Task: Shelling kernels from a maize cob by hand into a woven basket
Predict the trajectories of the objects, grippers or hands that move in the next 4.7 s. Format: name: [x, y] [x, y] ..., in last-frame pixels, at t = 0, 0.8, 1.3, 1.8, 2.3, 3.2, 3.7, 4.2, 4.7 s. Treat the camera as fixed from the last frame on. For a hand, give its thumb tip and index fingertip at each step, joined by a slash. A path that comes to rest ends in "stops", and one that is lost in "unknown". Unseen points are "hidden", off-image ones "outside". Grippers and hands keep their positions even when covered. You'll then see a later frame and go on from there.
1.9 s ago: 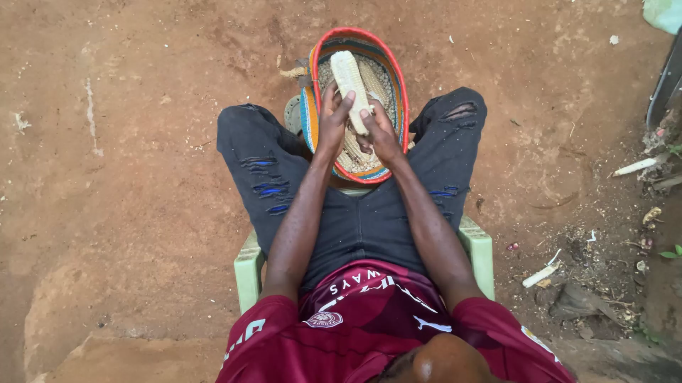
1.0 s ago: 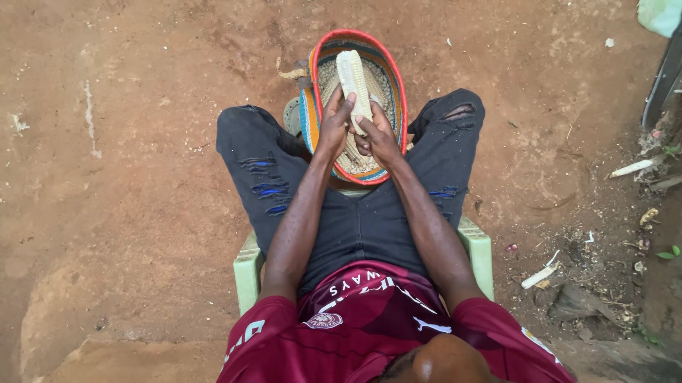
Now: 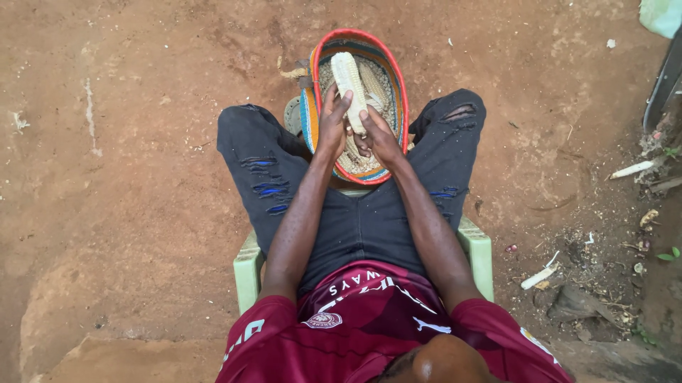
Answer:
white maize cob: [351, 91] [356, 85] [349, 82] [347, 81] [346, 82] [343, 80] [356, 95] [366, 94] [372, 93]
left hand: [348, 94]/[342, 79] [359, 101]/[355, 81] [359, 103]/[351, 76] [352, 96]/[352, 85] [353, 97]/[352, 91] [349, 97]/[349, 89] [358, 117]/[344, 90] [357, 113]/[356, 92] [362, 119]/[361, 95]
right hand: [362, 112]/[350, 103] [378, 99]/[361, 106] [391, 94]/[379, 97] [386, 96]/[378, 96] [385, 97]/[378, 97] [383, 98]/[377, 98] [355, 74]/[358, 65] [357, 77]/[382, 60] [371, 76]/[377, 69]

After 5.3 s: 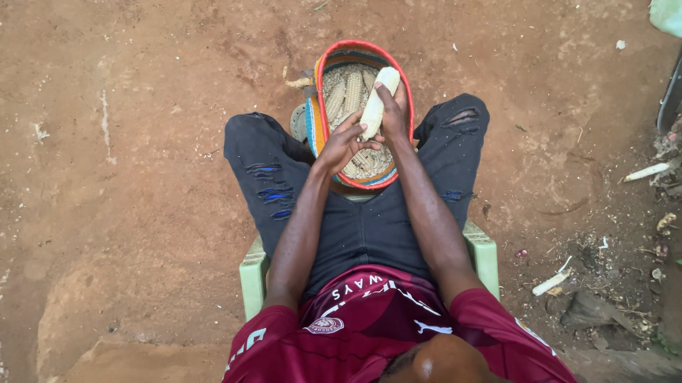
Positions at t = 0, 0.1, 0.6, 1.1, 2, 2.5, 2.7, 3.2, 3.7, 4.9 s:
white maize cob: [378, 103] [378, 105] [378, 104] [379, 104] [368, 107] [375, 118] [375, 119] [367, 119] [365, 123] [363, 128]
left hand: [366, 124]/[372, 109] [368, 130]/[373, 111] [365, 122]/[377, 115] [368, 128]/[380, 115] [365, 119]/[367, 113] [384, 134]/[380, 119] [384, 135]/[377, 114] [376, 98]/[366, 77] [356, 91]/[363, 88] [350, 93]/[363, 94]
right hand: [375, 86]/[384, 75] [375, 86]/[383, 74] [378, 83]/[384, 68] [380, 81]/[379, 76] [379, 84]/[365, 81] [393, 79]/[370, 82] [393, 80]/[369, 84] [390, 82]/[369, 79] [363, 98]/[357, 94] [369, 98]/[358, 90]

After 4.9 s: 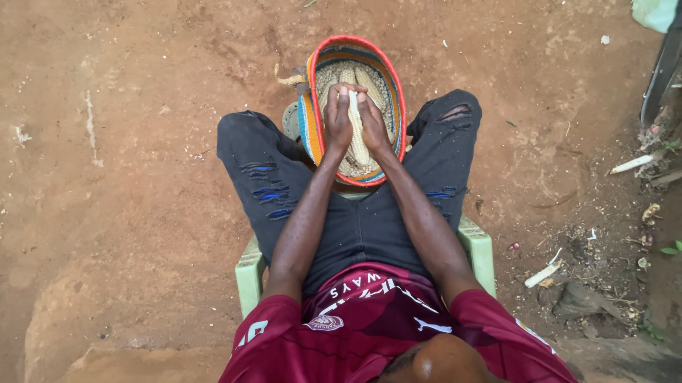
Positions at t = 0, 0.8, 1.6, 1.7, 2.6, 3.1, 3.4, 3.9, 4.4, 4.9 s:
white maize cob: [356, 124] [347, 125] [344, 123] [344, 123] [342, 113] [351, 104] [351, 103] [337, 99] stops
left hand: [342, 89]/[356, 89] [326, 84]/[341, 87] [327, 80]/[334, 83] [329, 79]/[334, 83] [332, 82]/[337, 77] [362, 91]/[354, 76] [354, 90]/[354, 77] [334, 82]/[335, 80] [334, 83]/[338, 79] [326, 82]/[337, 84]
right hand: [361, 94]/[349, 86] [350, 114]/[343, 122] [348, 114]/[338, 121] [352, 118]/[340, 120] [361, 113]/[346, 106] [365, 111]/[352, 107] [370, 110]/[352, 120] [360, 116]/[345, 115] [352, 113]/[340, 114] [360, 117]/[342, 130]

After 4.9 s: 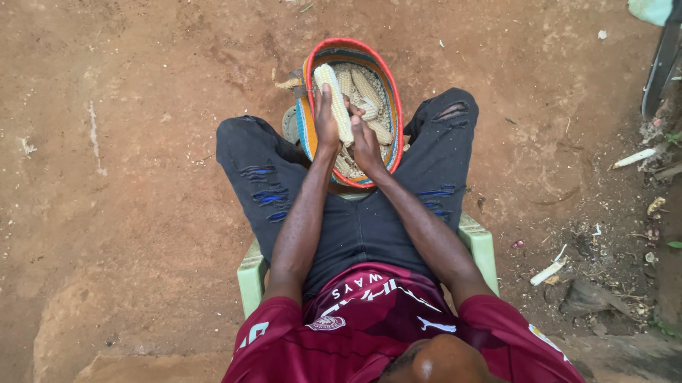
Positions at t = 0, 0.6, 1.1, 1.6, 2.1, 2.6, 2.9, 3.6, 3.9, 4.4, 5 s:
white maize cob: [336, 104] [340, 105] [342, 105] [342, 111] [340, 111] [341, 110] [337, 109] [340, 111] [345, 124] [348, 127] [348, 129]
left hand: [322, 85]/[333, 87] [327, 89]/[339, 95] [333, 87]/[344, 90] [344, 90]/[347, 89] [343, 89]/[344, 91] [344, 89]/[344, 85] [335, 87]/[334, 79] [329, 86]/[327, 77] [333, 89]/[338, 84] [332, 91]/[343, 92] [339, 90]/[350, 95]
right hand: [356, 118]/[339, 132] [353, 110]/[338, 120] [357, 113]/[344, 107] [344, 109]/[340, 116] [350, 107]/[340, 121] [353, 114]/[343, 114] [344, 116]/[337, 114] [352, 107]/[339, 112] [348, 105]/[339, 110] [340, 100]/[337, 105] [356, 103]/[345, 103]

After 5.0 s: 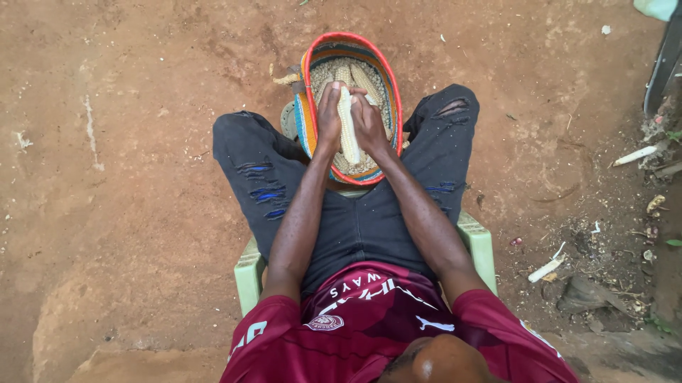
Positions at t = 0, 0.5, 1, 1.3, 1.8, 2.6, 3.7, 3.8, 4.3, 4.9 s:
white maize cob: [347, 124] [349, 127] [350, 127] [353, 130] [355, 131] [349, 129] [345, 125] [346, 125] [345, 110] [338, 107]
left hand: [338, 85]/[350, 90] [334, 88]/[354, 95] [339, 87]/[360, 90] [342, 87]/[363, 90] [340, 91]/[359, 94] [333, 86]/[349, 94] [346, 88]/[341, 88] [347, 82]/[340, 81] [335, 86]/[343, 91] [319, 81]/[336, 90]
right hand: [355, 98]/[344, 98] [344, 91]/[336, 109] [345, 89]/[335, 94] [360, 91]/[342, 89] [363, 92]/[343, 97] [345, 102]/[337, 92] [358, 107]/[347, 122] [358, 107]/[348, 119] [353, 104]/[347, 97] [349, 117]/[345, 127]

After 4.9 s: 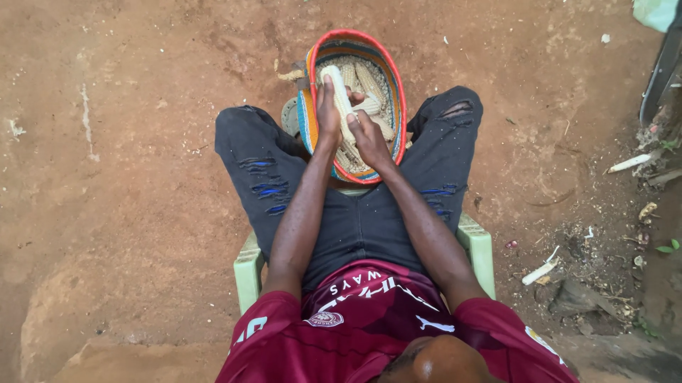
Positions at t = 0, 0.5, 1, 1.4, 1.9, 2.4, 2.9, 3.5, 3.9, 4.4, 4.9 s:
right hand: [352, 115]/[347, 125] [357, 109]/[346, 101] [348, 121]/[342, 117] [350, 125]/[345, 121] [350, 119]/[347, 117] [361, 117]/[356, 128] [362, 117]/[356, 129] [353, 121]/[352, 127] [356, 115]/[351, 121] [358, 108]/[349, 112] [352, 98]/[344, 108]

